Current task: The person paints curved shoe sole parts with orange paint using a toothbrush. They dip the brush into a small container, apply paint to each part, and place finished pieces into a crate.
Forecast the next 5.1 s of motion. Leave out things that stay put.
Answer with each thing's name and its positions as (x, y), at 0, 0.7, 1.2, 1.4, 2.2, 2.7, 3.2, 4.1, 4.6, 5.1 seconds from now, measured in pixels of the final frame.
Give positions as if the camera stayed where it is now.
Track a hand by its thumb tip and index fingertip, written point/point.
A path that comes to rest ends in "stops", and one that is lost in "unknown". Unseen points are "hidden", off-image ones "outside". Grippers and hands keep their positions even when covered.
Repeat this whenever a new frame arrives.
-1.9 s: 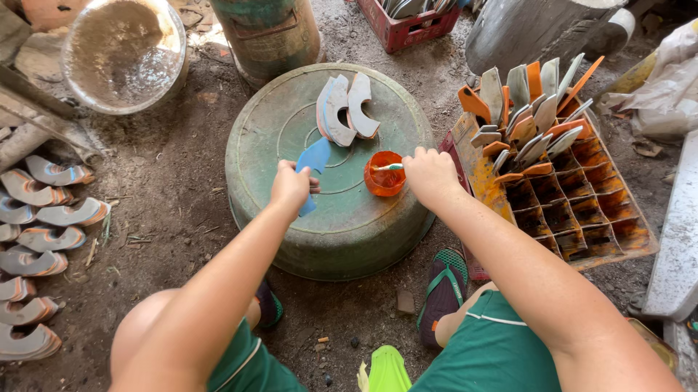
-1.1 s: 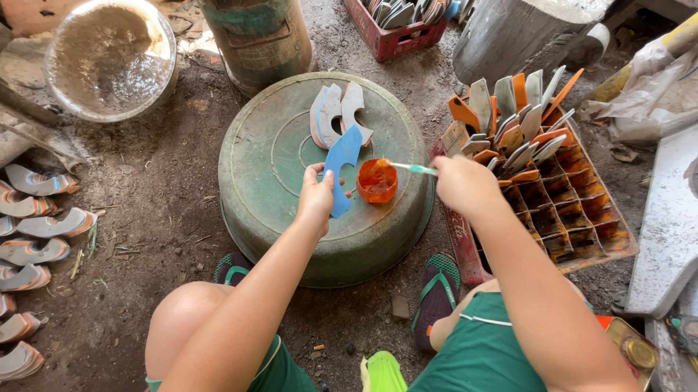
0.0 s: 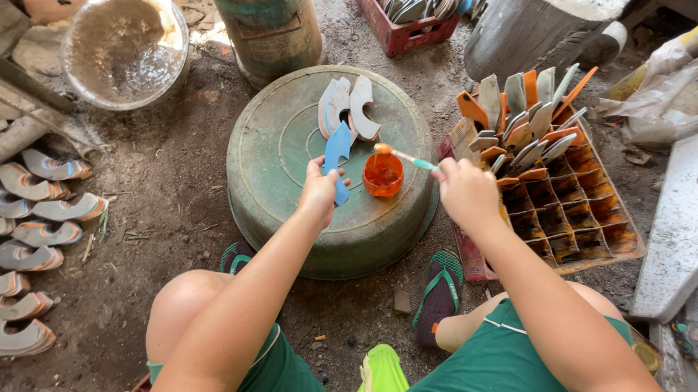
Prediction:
blue curved sole piece: (335, 157) (339, 151) (340, 150) (338, 151) (344, 150) (351, 157) (349, 155) (347, 150) (344, 146) (349, 143)
green and white toothbrush: (416, 161) (420, 158) (412, 176) (417, 146) (411, 154) (406, 153) (375, 170) (415, 144) (411, 149) (410, 149)
left hand: (336, 173)/(327, 158) (334, 171)/(333, 151) (332, 170)/(333, 150) (332, 172)/(332, 154) (332, 168)/(336, 154) (342, 172)/(346, 157) (338, 171)/(344, 167) (333, 166)/(337, 162) (329, 161)/(335, 156) (335, 159)/(340, 153)
right hand: (437, 173)/(448, 174) (437, 182)/(443, 182) (430, 182)/(430, 179) (434, 176)/(434, 170) (421, 178)/(421, 169) (416, 175)/(413, 163) (401, 186)/(395, 172) (429, 166)/(426, 144) (427, 167)/(417, 149) (422, 170)/(412, 150)

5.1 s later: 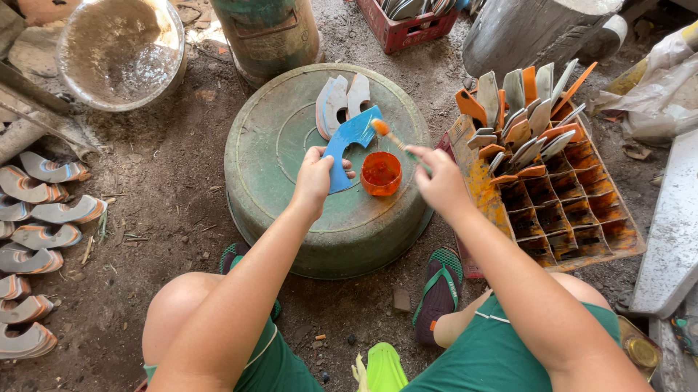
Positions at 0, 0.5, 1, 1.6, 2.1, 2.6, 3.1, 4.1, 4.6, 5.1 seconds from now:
blue curved sole piece: (344, 143) (349, 142) (351, 142) (350, 130) (342, 124) (348, 135) (350, 141) (342, 136) (352, 134) (353, 131)
green and white toothbrush: (405, 148) (405, 141) (372, 153) (403, 153) (394, 164) (390, 151) (371, 166) (375, 150) (409, 129) (398, 138)
left hand: (329, 160)/(335, 153) (335, 160)/(341, 154) (339, 159)/(342, 153) (343, 162)/(340, 140) (330, 162)/(329, 135) (339, 164)/(347, 161) (338, 167)/(346, 160) (334, 158)/(340, 154) (339, 158)/(347, 152) (356, 176)/(340, 152)
right hand: (417, 169)/(407, 149) (417, 165)/(412, 144) (397, 177)/(383, 154) (406, 169)/(400, 153) (402, 175)/(391, 161) (402, 175)/(395, 152) (395, 180)/(381, 163) (395, 170)/(383, 153) (421, 151)/(413, 135) (412, 153)/(399, 139)

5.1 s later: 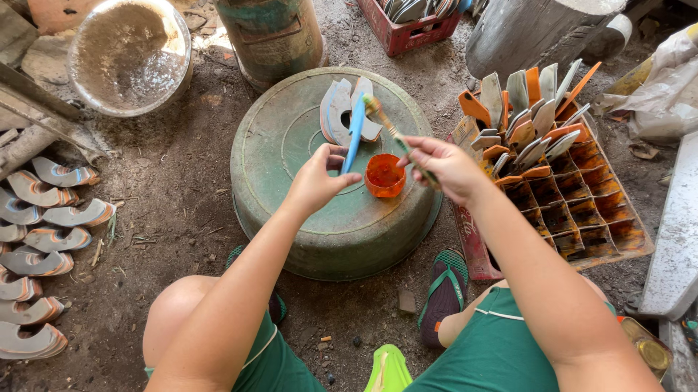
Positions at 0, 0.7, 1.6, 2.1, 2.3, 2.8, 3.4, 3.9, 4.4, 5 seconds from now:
blue curved sole piece: (356, 133) (361, 152) (367, 160) (367, 156) (354, 150) (368, 159) (362, 161) (365, 161) (364, 151) (351, 138)
green and white toothbrush: (400, 140) (397, 155) (391, 160) (420, 142) (394, 164) (400, 158) (406, 152) (385, 162) (412, 135) (377, 174)
left hand: (359, 178)/(343, 154) (330, 190)/(337, 162) (333, 195)/(343, 168) (337, 192)/(343, 163) (329, 186)/(333, 157) (332, 193)/(342, 166) (331, 195)/(338, 167) (325, 191)/(340, 164) (337, 189)/(342, 161) (340, 184)/(328, 146)
right hand: (414, 154)/(401, 141) (421, 171)/(405, 158) (419, 174)/(402, 162) (437, 158)/(427, 146) (425, 174)/(409, 164) (429, 171)/(413, 160) (423, 170)/(412, 160) (414, 174)/(403, 162) (438, 157)/(420, 143) (409, 183)/(387, 172)

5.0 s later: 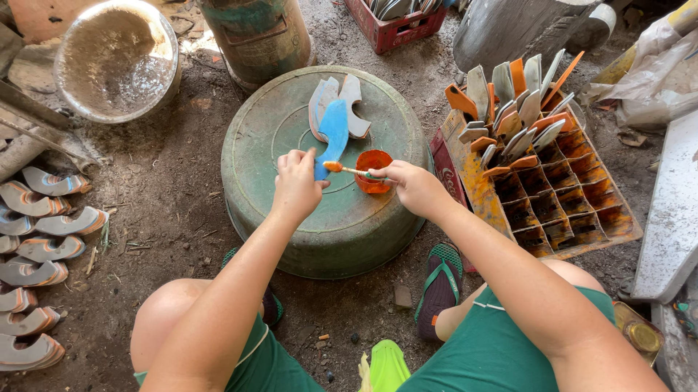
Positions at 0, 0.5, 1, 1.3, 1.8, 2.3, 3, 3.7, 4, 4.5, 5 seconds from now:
blue curved sole piece: (336, 139) (348, 137) (355, 138) (362, 137) (350, 146) (365, 138) (366, 139) (365, 136) (362, 138) (368, 145) (380, 162)
green and white toothbrush: (363, 173) (370, 167) (393, 145) (392, 155) (404, 137) (394, 153) (434, 136) (419, 138) (385, 156) (422, 143) (423, 146)
left hand: (328, 185)/(314, 148) (336, 182)/(303, 128) (338, 182)/(314, 126) (340, 179)/(323, 123) (344, 160)/(347, 158) (349, 159)/(361, 158) (344, 159)/(357, 159) (347, 157)/(359, 156) (347, 157)/(357, 159) (353, 159)/(364, 161) (350, 196)/(357, 167)
right hand: (395, 181)/(372, 172) (397, 179)/(380, 168) (421, 168)/(403, 148) (415, 171)/(403, 159) (421, 159)/(416, 139) (413, 173)/(407, 158) (449, 155)/(443, 141) (427, 160)/(424, 141) (406, 177)/(397, 160) (434, 162)/(428, 148) (445, 155)/(435, 144)

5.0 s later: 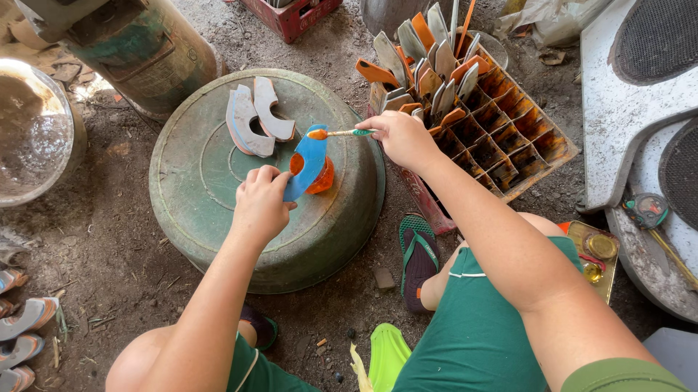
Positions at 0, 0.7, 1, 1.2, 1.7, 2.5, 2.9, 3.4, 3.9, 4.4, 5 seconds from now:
blue curved sole piece: (312, 162) (301, 161) (297, 146) (281, 140) (302, 151) (304, 150) (280, 148) (277, 129) (283, 104) (300, 154) (304, 160)
green and white toothbrush: (349, 133) (339, 127) (348, 126) (322, 157) (334, 134) (349, 108) (316, 148) (309, 128) (341, 86) (301, 103) (299, 110)
left hand: (293, 206)/(290, 175) (280, 202)/(277, 172) (281, 192)/(272, 163) (271, 190)/(261, 160) (285, 195)/(278, 166) (288, 198)/(284, 144) (288, 190)/(230, 140) (301, 179)/(219, 133) (296, 166)/(217, 146) (291, 192)/(269, 145) (295, 201)/(273, 154)
right hand: (374, 135)/(360, 127) (368, 134)/(352, 128) (373, 134)/(359, 127) (350, 159)/(335, 153) (364, 142)/(346, 135) (378, 121)/(359, 109) (346, 156)/(329, 144) (304, 167)/(305, 166) (323, 125)/(323, 119) (315, 137)/(311, 138) (314, 141)/(309, 143)

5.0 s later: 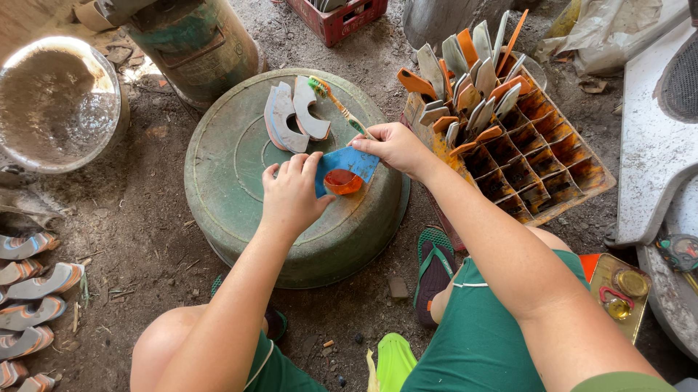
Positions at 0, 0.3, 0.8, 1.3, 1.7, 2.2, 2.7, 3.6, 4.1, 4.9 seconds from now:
blue curved sole piece: (345, 162) (329, 155) (307, 162) (294, 167) (284, 159) (283, 147) (281, 148) (299, 152) (296, 148) (284, 136)
green and white toothbrush: (346, 113) (352, 116) (347, 174) (377, 151) (380, 155) (369, 173) (362, 156) (333, 171) (333, 157) (329, 165)
left hand: (331, 200)/(317, 153) (319, 192)/(299, 157) (314, 198)/(285, 182) (310, 197)/(277, 186) (306, 188)/(268, 179) (306, 174)/(267, 162) (302, 179)/(265, 172) (316, 187)/(282, 175) (312, 183)/(279, 174) (301, 173)/(263, 161)
right hand: (357, 145)/(351, 146) (363, 135)/(367, 134) (358, 171)/(359, 169) (397, 148)/(395, 153) (398, 163)/(396, 152) (383, 172)/(382, 163) (381, 163)/(372, 171) (351, 182)/(354, 174) (349, 173)/(353, 167) (353, 173)/(347, 178)

